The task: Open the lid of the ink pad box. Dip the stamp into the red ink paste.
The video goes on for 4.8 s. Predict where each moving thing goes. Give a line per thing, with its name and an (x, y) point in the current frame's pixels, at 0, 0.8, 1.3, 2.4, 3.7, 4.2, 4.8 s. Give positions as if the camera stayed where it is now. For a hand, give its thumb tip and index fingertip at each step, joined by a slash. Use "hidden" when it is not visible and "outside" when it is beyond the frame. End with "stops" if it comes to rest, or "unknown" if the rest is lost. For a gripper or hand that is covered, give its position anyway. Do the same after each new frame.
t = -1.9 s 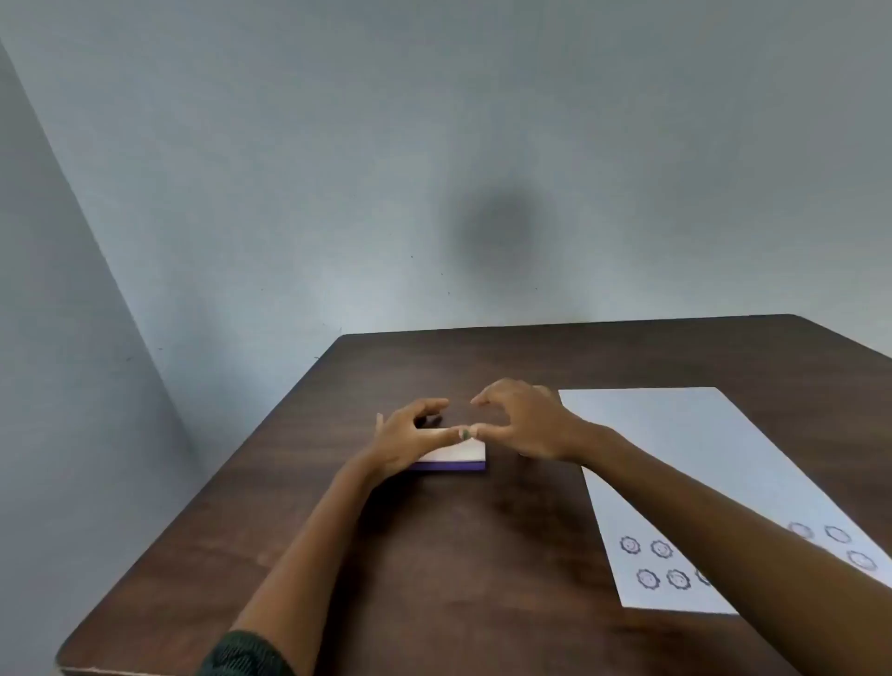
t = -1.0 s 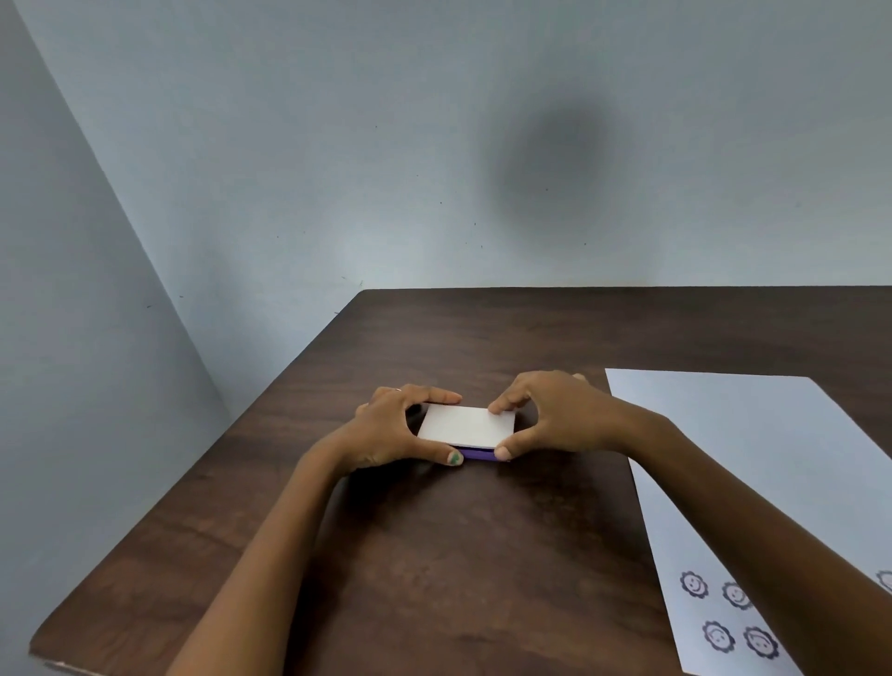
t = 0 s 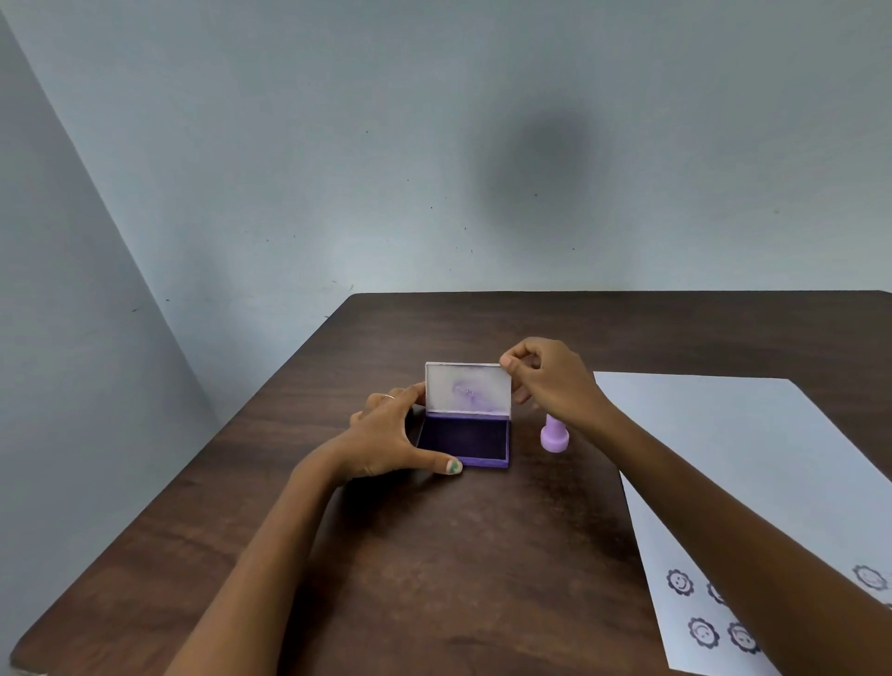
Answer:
purple ink pad base: (464, 440) (466, 443) (472, 442) (514, 440) stops
small lilac stamp: (555, 433) (555, 433) (555, 433) (559, 395) (556, 368) (583, 361) (580, 365)
stamp cap with yellow smiley: (555, 446) (555, 446) (555, 446) (545, 394) (526, 390) (573, 449) (574, 451)
left hand: (462, 460)/(441, 376) (447, 473)/(438, 413) (456, 468)/(434, 413) (559, 424)/(551, 362) (533, 395)/(527, 374) (590, 447)/(580, 418) (454, 467)/(433, 404)
right hand: (501, 355)/(503, 360) (527, 375)/(517, 369) (531, 375)/(515, 375) (564, 392)/(543, 381) (561, 372)/(556, 348) (585, 358)/(584, 343) (584, 358)/(581, 347)

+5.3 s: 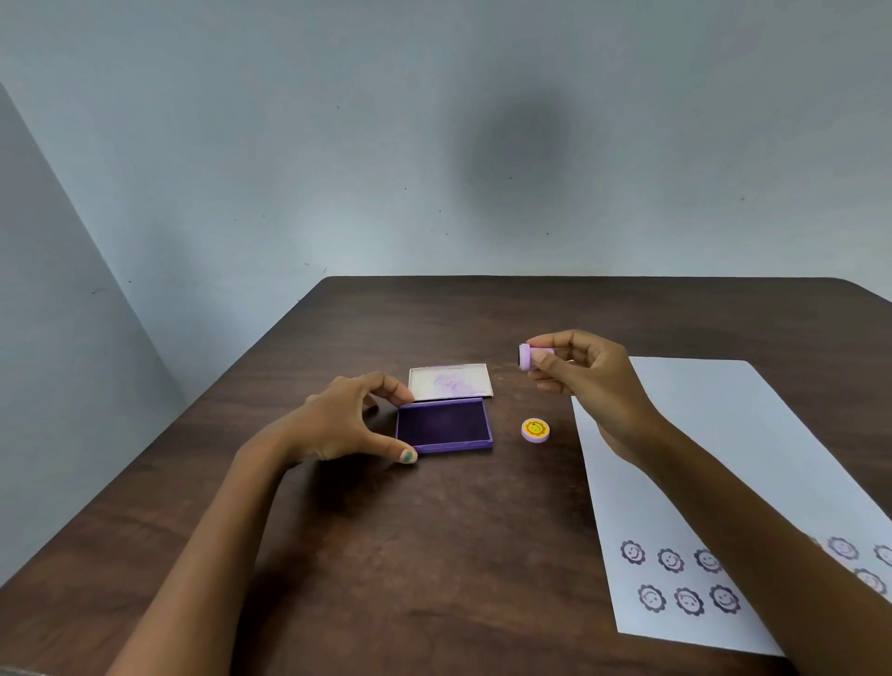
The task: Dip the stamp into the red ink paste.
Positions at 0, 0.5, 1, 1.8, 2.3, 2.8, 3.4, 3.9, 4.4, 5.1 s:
purple ink pad base: (443, 425) (486, 464) (480, 470) (473, 480) (472, 479) (467, 483) (464, 482) (461, 482) (467, 482) (469, 481)
small lilac stamp: (532, 357) (500, 389) (468, 433) (452, 442) stops
left hand: (422, 458)/(417, 401) (458, 492)/(462, 420) (443, 495)/(447, 431) (442, 497)/(443, 432) stops
right hand: (532, 351)/(531, 338) (494, 385)/(486, 373) (459, 421)/(445, 418) (438, 445)/(435, 426) (435, 442)/(444, 427) (434, 441)/(445, 434) (434, 444)/(453, 440) stops

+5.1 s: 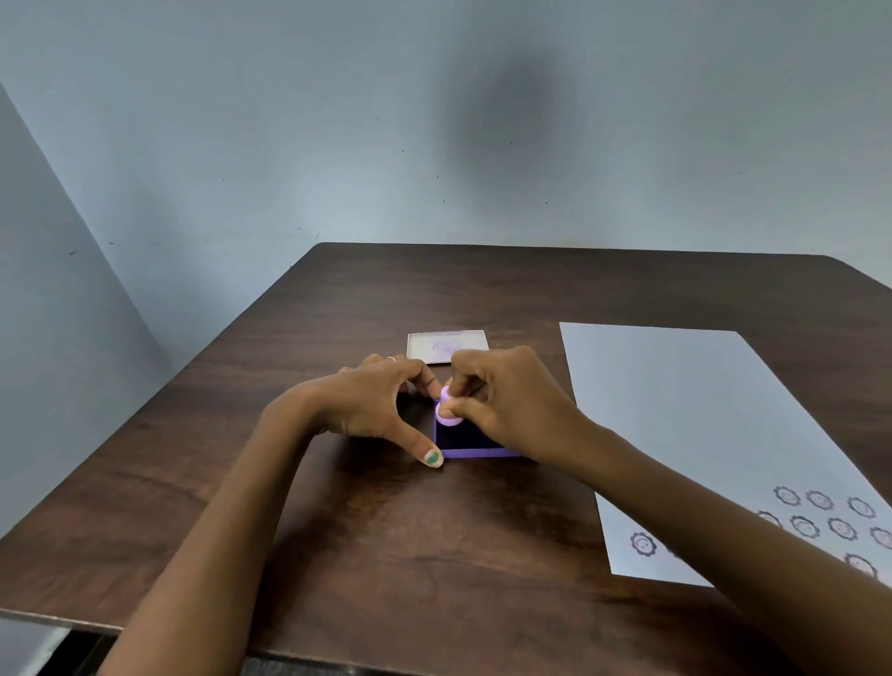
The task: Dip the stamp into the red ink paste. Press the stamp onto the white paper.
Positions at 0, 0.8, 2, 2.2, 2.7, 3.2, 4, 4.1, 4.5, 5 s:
purple ink pad base: (471, 438) (484, 415) (526, 415) stops
small lilac stamp: (447, 406) (529, 318) (735, 405) (720, 444) (711, 469) (707, 469) (703, 473) stops
left hand: (443, 458)/(443, 397) (444, 449)/(447, 389) (648, 519)/(641, 398) (645, 517)/(635, 398) stops
right hand: (440, 403)/(456, 396) (559, 330)/(522, 313) (755, 396)/(737, 375) (715, 435)/(713, 411) (701, 457)/(696, 427) (691, 458)/(689, 426) (697, 469)/(696, 439) stops

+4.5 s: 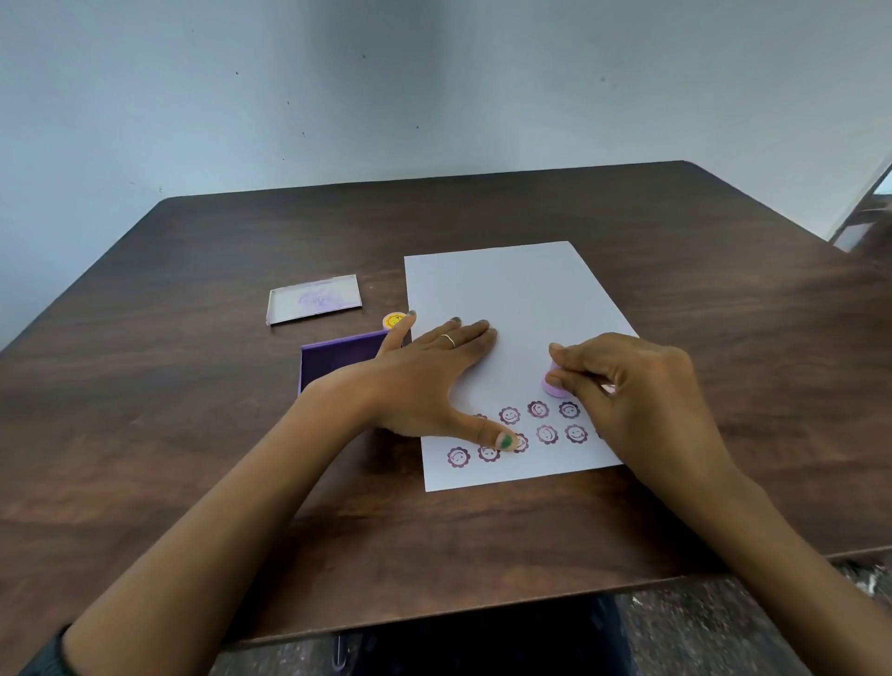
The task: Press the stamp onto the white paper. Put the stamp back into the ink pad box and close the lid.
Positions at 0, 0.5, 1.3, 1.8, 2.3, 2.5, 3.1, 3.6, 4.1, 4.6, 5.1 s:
small lilac stamp: (556, 383) (557, 383) (555, 383) (612, 336) (474, 235) (415, 212) (421, 239) (415, 236) (409, 232) stops
stamp cap with yellow smiley: (394, 321) (394, 321) (394, 321) (394, 321) (394, 321) (394, 321) (384, 317) (402, 249) (408, 247) (411, 249) (415, 251)
left hand: (506, 431)/(500, 321) (507, 432)/(501, 322) (507, 431)/(498, 323) (507, 432)/(499, 322) (433, 293)/(419, 265) (414, 296)/(405, 275) (407, 304)/(400, 299) (411, 248)/(411, 244) (410, 238)/(410, 232) (409, 242)/(409, 231) (412, 247)/(409, 234)
right hand: (549, 381)/(550, 355) (551, 380)/(553, 355) (551, 373)/(552, 345) (638, 319)/(634, 311) (511, 227)/(511, 218) (450, 209)/(451, 198) (452, 237)/(455, 225) (449, 240)/(448, 229) (443, 238)/(442, 227) (439, 236)/(439, 223) (435, 239)/(440, 225)

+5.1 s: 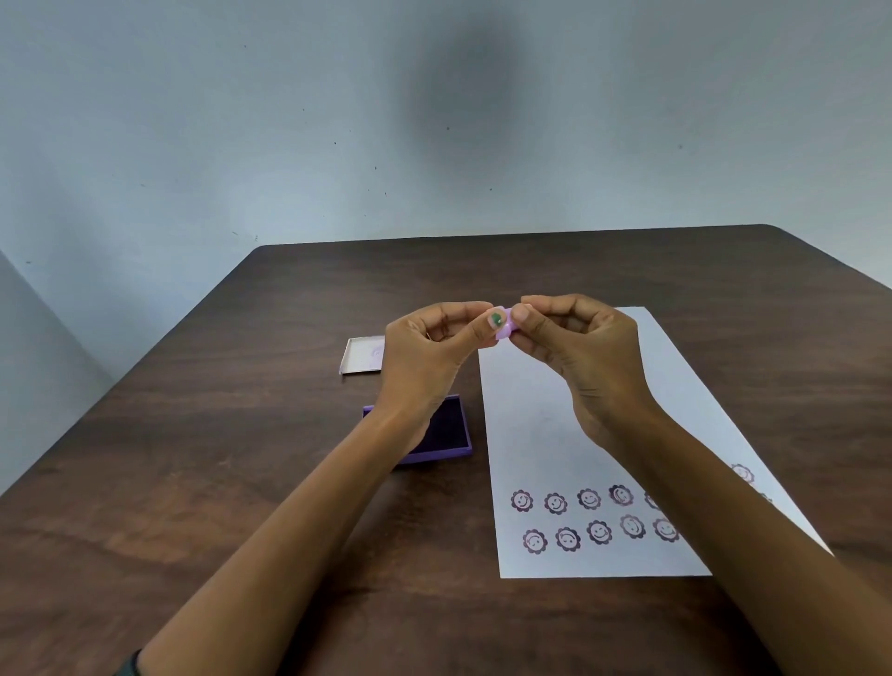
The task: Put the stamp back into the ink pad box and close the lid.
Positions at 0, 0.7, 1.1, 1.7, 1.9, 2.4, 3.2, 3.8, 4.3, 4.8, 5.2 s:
purple ink pad base: (439, 432) (439, 432) (439, 432) (439, 432) (439, 432) (439, 432) (439, 432) (439, 432) (410, 460) (408, 438) (407, 437)
white ink pad lid: (365, 354) (365, 354) (365, 354) (361, 351) (364, 355) (363, 350) (364, 394) (380, 434) (389, 431) (393, 413) (394, 410)
small lilac stamp: (509, 322) (485, 359) (473, 354) stops
stamp cap with yellow smiley: (500, 323) (474, 370) stops
left hand: (494, 316)/(491, 303) (375, 323)/(380, 316) (364, 345)/(354, 323) (370, 365)/(349, 327) (370, 366)/(354, 333) (373, 374)/(350, 328) (369, 364)/(381, 354) (375, 425)/(393, 389) (378, 471)/(402, 403) (378, 439)/(401, 370) (380, 435)/(391, 366)
right hand: (519, 310)/(522, 296) (479, 346)/(486, 327) (459, 352)/(462, 337) (398, 366)/(409, 317) (402, 371)/(408, 333) (401, 319)/(400, 316) (433, 391)/(430, 383) (420, 433)/(420, 414) (413, 455)/(400, 379) (411, 435)/(411, 374) (420, 421)/(413, 367)

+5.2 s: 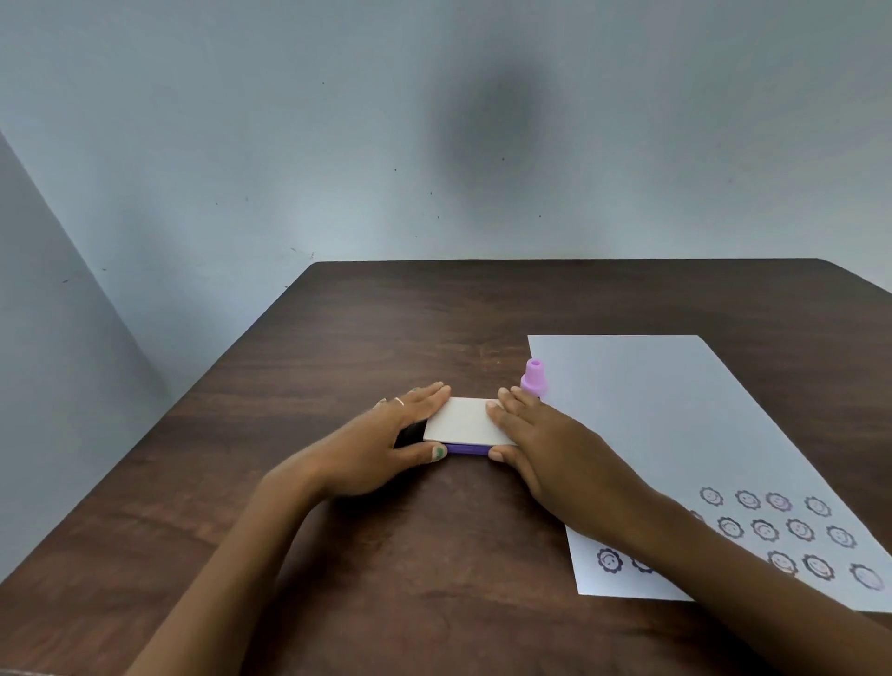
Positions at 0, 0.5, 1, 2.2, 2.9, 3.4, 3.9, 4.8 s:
purple ink pad base: (471, 449) (470, 448) (466, 445) hidden hidden (463, 380) stops
white ink pad lid: (470, 421) (465, 420) (469, 417) (480, 399) (448, 342) stops
small lilac stamp: (534, 376) (534, 376) (534, 376) (534, 376) (534, 376) (534, 376) (514, 347) (506, 341)
left hand: (445, 446)/(453, 380) (443, 440)/(451, 379) (465, 445)/(462, 376) (458, 435)/(470, 402) (425, 374)/(440, 359) (421, 367)/(439, 343) stops
right hand: (487, 434)/(479, 381) (491, 436)/(468, 389) (493, 454)/(483, 434) (523, 445)/(494, 433) (468, 368)/(448, 329) (498, 321)/(523, 333) (507, 328)/(517, 339) (579, 400)/(585, 321)

